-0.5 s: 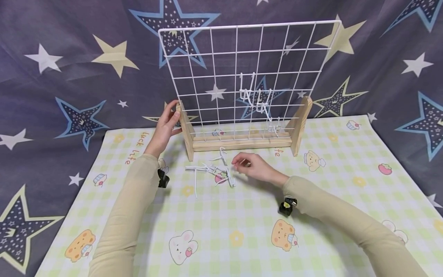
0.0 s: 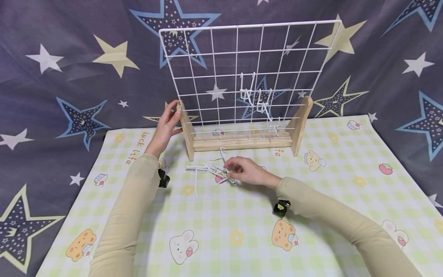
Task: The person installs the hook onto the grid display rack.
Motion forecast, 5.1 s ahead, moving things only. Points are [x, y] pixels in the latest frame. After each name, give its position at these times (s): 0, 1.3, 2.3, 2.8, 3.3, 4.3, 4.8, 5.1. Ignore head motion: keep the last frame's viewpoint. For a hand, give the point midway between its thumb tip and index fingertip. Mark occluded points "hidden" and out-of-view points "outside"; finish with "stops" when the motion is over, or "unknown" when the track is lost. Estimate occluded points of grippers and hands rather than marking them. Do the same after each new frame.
white wire hook: [230, 177] [245, 174] [247, 174] [243, 170] [237, 180] [235, 180] [237, 182] [241, 180]
right hand: [221, 172] [246, 168] [250, 172] [246, 169] [237, 182] [231, 179] [236, 178] [240, 177]

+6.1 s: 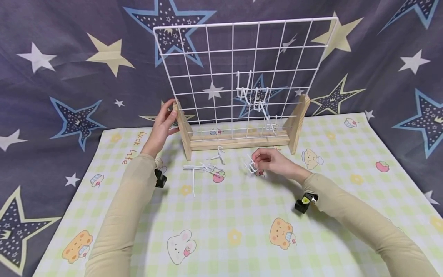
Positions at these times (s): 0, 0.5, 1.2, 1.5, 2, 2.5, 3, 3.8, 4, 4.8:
white wire hook: [252, 166] [257, 162] [269, 145] [279, 132] [295, 112] [308, 86] [319, 66] [312, 63] stops
right hand: [249, 164] [253, 160] [267, 144] [277, 133] [292, 114] [306, 88] [315, 69] [309, 67] [308, 69] [305, 94]

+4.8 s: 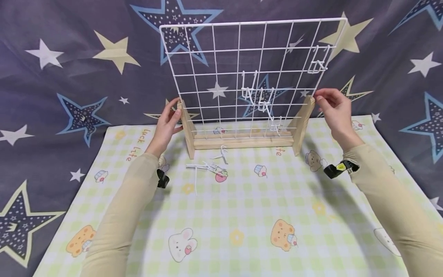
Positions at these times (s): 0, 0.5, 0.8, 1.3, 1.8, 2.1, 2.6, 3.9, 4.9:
long white wire hook: [197, 169] [197, 169] [197, 169] [197, 169] [198, 168] [198, 169] [198, 169] [198, 158] [216, 135]
left hand: [175, 104] [174, 125] [179, 140] [182, 155] [190, 162] [191, 163] [190, 167] [192, 154] [205, 134]
right hand: [310, 95] [304, 96] stops

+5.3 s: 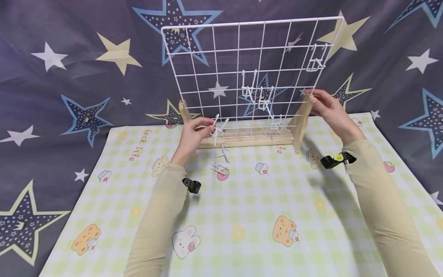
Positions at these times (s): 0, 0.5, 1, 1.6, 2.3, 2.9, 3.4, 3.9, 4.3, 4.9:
long white wire hook: [219, 129] [221, 119] [224, 111] [227, 102] [229, 106] [226, 106] stops
left hand: [209, 125] [213, 114] [215, 106] [218, 97] [221, 103] [216, 110] [211, 120] [210, 130] [211, 139] [211, 155]

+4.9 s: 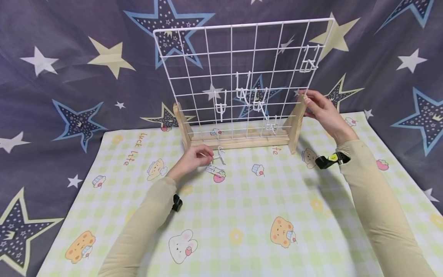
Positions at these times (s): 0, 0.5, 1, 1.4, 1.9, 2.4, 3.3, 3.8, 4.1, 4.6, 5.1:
white wire hook: [216, 171] [216, 171] [213, 170] [212, 170] [212, 174] [212, 167] [211, 171] [210, 171] [212, 171] [208, 167] [209, 151]
left hand: [207, 157] [203, 166] [206, 169] [203, 169] [201, 170] [200, 163] [201, 166] [204, 168] [205, 168] [202, 163] [201, 146]

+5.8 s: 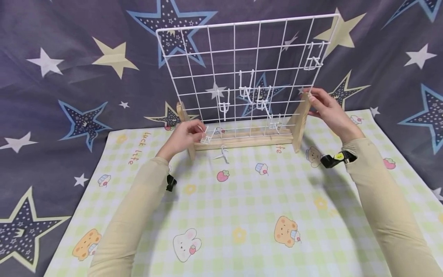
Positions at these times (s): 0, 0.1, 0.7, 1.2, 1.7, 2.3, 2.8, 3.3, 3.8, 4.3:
white wire hook: [208, 136] [207, 134] [208, 126] stops
left hand: [200, 133] [199, 131] [200, 123] [203, 125] [203, 125] [201, 126] [200, 128] [200, 132] [203, 138] [210, 147]

